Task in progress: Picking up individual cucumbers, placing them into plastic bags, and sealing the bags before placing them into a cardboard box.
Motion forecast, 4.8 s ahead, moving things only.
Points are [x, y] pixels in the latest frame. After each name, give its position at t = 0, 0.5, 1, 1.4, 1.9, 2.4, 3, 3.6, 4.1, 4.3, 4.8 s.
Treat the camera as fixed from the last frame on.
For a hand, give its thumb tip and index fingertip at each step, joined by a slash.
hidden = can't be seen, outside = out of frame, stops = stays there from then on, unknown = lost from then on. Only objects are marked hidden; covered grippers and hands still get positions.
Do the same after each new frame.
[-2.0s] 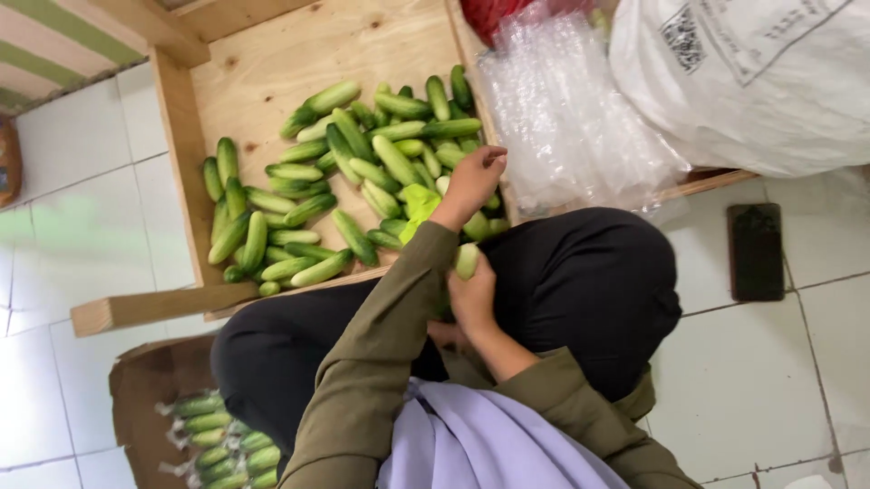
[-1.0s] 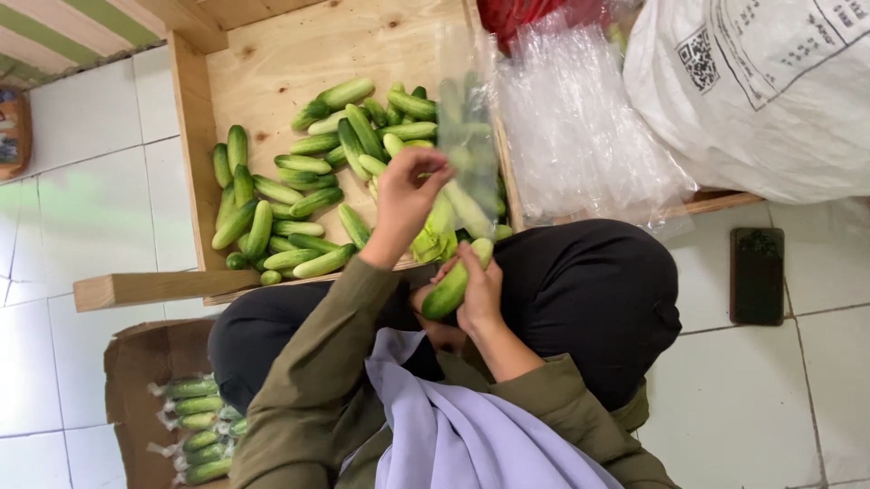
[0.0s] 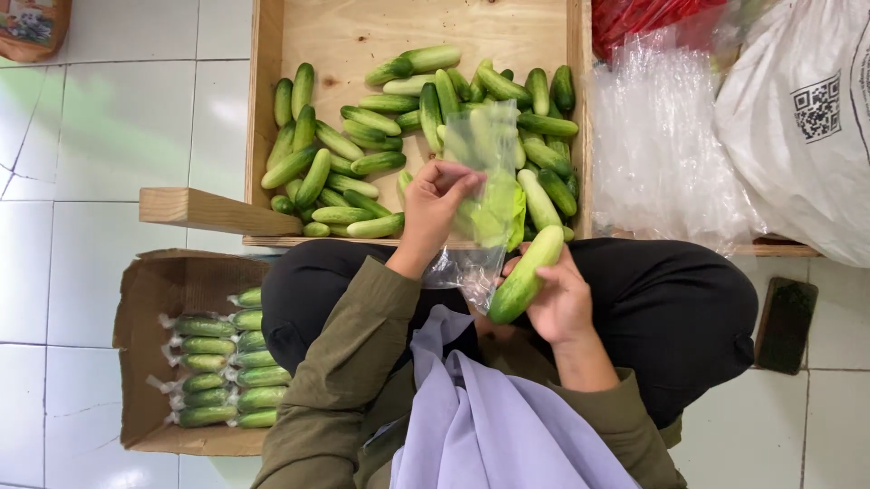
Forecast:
green cucumber: [526, 274] [590, 233] [587, 255] [590, 255] [547, 221] [537, 198] [472, 207] [467, 226] [478, 233] [499, 231] [433, 192]
clear plastic bag: [476, 204] [511, 185] [524, 199] [523, 209] [508, 219] [515, 224] [488, 235] [488, 241] [486, 227] [514, 220] [407, 146]
left hand: [480, 177]/[471, 169] [486, 194]/[464, 167] [493, 201]/[480, 169] [499, 210]/[493, 181] [504, 214]/[509, 192] [512, 236]/[514, 191] [494, 226]/[484, 196] [494, 231]/[488, 210] [497, 238]/[497, 206] [525, 263]/[521, 221] [452, 170]/[447, 164]
right hand: [537, 268]/[541, 246] [604, 268]/[614, 203] [587, 288]/[629, 249] [589, 274]/[615, 245] [530, 230]/[579, 196] [520, 200]/[565, 164] [498, 209]/[501, 207] [499, 209]/[497, 217] [501, 208]/[501, 216] [557, 191]/[552, 196] [482, 221]/[485, 210]

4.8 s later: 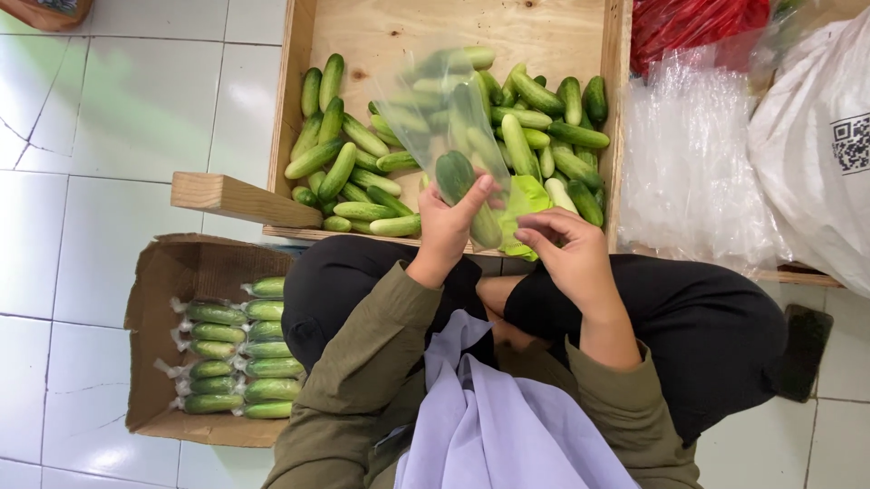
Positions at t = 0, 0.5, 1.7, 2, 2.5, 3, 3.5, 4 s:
green cucumber: [468, 198] [473, 203] [464, 198] [460, 198] [466, 198] [529, 234] stops
clear plastic bag: [446, 149] [448, 153] [429, 158] [426, 152] [448, 149] [559, 212] [568, 221] [567, 219]
left hand: [491, 177]/[484, 171] [491, 184]/[488, 174] [473, 173]/[472, 167] [468, 171]/[466, 164] [497, 180]/[482, 168] [552, 253]/[535, 235] [557, 262]/[541, 238] [555, 262]/[544, 232]
right hand: [516, 230]/[519, 220] [529, 225]/[532, 227] [507, 234]/[513, 223] [506, 230]/[504, 237] [528, 227]/[542, 198] [567, 212]/[556, 199] [664, 210]/[642, 179] [676, 201]/[666, 176]

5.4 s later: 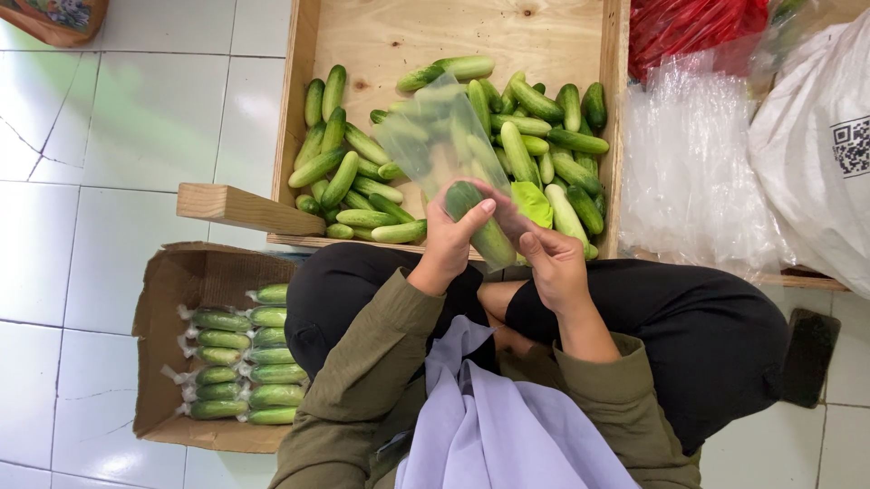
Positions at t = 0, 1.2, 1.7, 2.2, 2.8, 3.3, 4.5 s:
green cucumber: [480, 225] [458, 216] [456, 215] [469, 225] [458, 227] [464, 228] [469, 231]
clear plastic bag: [451, 170] [423, 168] [422, 168] [445, 178] [429, 177] [431, 178] [436, 204]
left hand: [498, 202]/[489, 185] [453, 182]/[445, 173] [451, 183]/[440, 172] [469, 190]/[462, 175] [447, 175]/[450, 172] [444, 175]/[452, 173] [418, 155]/[439, 187]
right hand: [513, 229]/[509, 210] [493, 234]/[491, 213] [497, 236]/[494, 222] [510, 241]/[500, 217] [473, 262]/[476, 237] [464, 258]/[459, 247] [498, 236]/[482, 227]

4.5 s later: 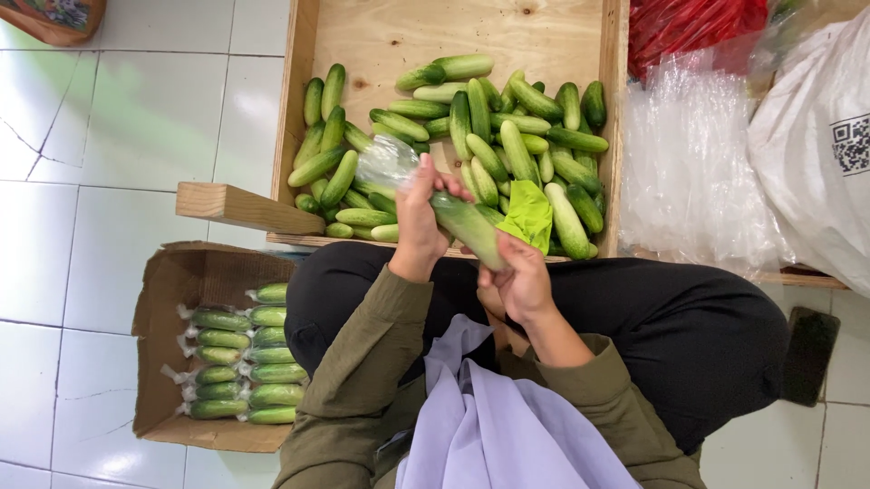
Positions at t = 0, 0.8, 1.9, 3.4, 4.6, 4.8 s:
green cucumber: [470, 231] [480, 288] hidden [533, 222] [535, 214] [543, 218]
clear plastic bag: [438, 204] [516, 261] [538, 232] [526, 219] [530, 211] [539, 219]
left hand: [420, 155]/[441, 186] [551, 263]/[525, 278] [532, 241]/[525, 243] [525, 212]/[518, 208] [526, 213]/[524, 217] [544, 233]/[537, 225]
right hand: [499, 236]/[483, 226] [562, 218]/[541, 223] [568, 220]/[556, 215] [499, 229]/[500, 220] [538, 219]/[542, 222] [552, 220]/[554, 224]

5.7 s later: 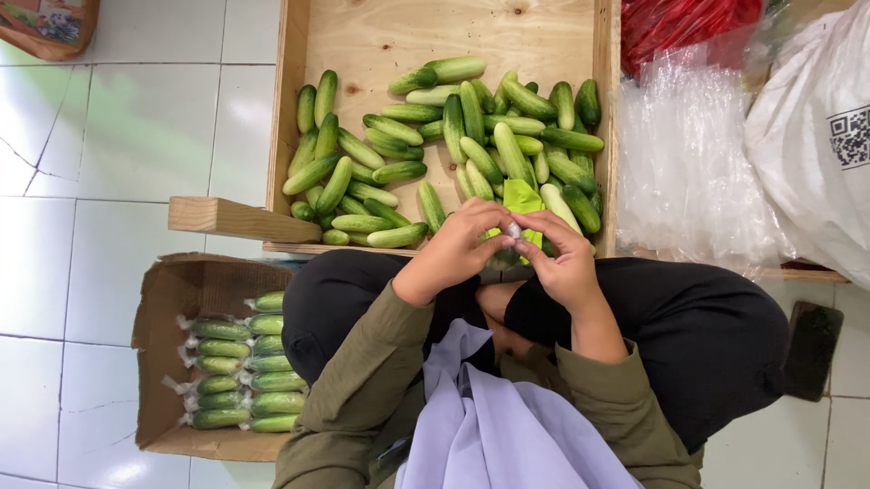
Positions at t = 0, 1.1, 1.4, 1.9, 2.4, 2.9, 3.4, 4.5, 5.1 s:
green cucumber: [506, 254] [511, 269] [519, 278] [519, 281] [519, 279] [521, 274] [530, 272] [529, 262] [513, 279]
clear plastic bag: [510, 243] [513, 260] [519, 270] [519, 272] [519, 269] [521, 266] [529, 263] [530, 251] [515, 270]
left hand: [517, 241]/[512, 239] [516, 260]/[514, 252] [521, 269]/[522, 259] [521, 249]/[522, 244] [519, 230]/[521, 227] [520, 236]/[520, 232] [527, 247]/[529, 237] [528, 243]/[528, 233] [519, 234]/[522, 229]
right hand: [513, 241]/[514, 216] [511, 262]/[515, 243] [517, 270]/[523, 253] [519, 256]/[529, 243] [517, 247]/[527, 235] [518, 240]/[528, 236] [527, 238]/[537, 239] [531, 242]/[540, 239] [521, 241]/[529, 238]

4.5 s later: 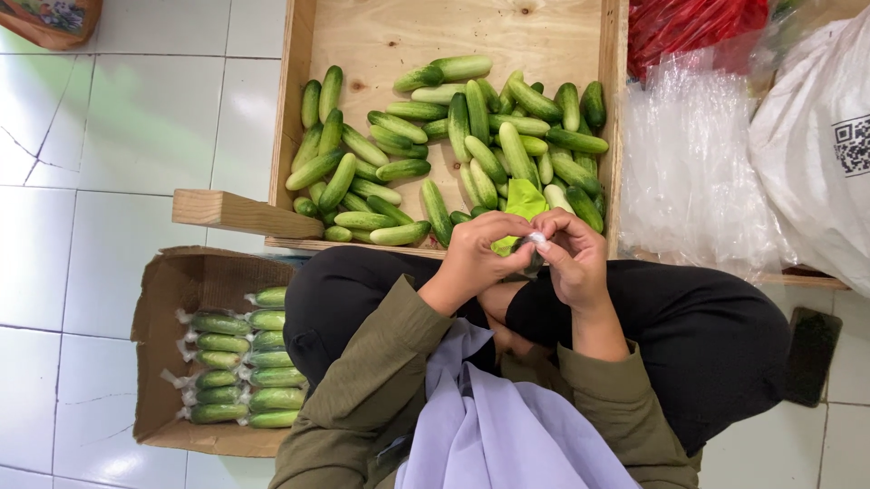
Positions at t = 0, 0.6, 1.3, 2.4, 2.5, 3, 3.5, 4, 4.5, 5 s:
green cucumber: [534, 262] [519, 279] [516, 265] [503, 265] [510, 266] [501, 287] [505, 274] [511, 266] [519, 264] [518, 261]
clear plastic bag: [536, 251] [520, 269] [517, 254] [507, 257] [513, 257] [504, 279] [509, 266] [514, 259] [521, 255] [520, 254]
left hand: [535, 243]/[534, 233] [525, 234]/[529, 228] [520, 232]/[520, 226] [520, 230]/[522, 220] [522, 230]/[525, 220] [522, 234]/[526, 233] [524, 237]/[528, 232] [523, 239]/[521, 221] [522, 236]/[526, 226] [530, 233]/[529, 224]
right hand: [537, 242]/[546, 240] [527, 241]/[534, 238] [518, 238]/[523, 230] [526, 231]/[529, 226] [526, 231]/[531, 226] [529, 236]/[530, 238] [528, 231]/[526, 227] [528, 229]/[524, 230] [530, 223]/[527, 226] [532, 220]/[529, 225]

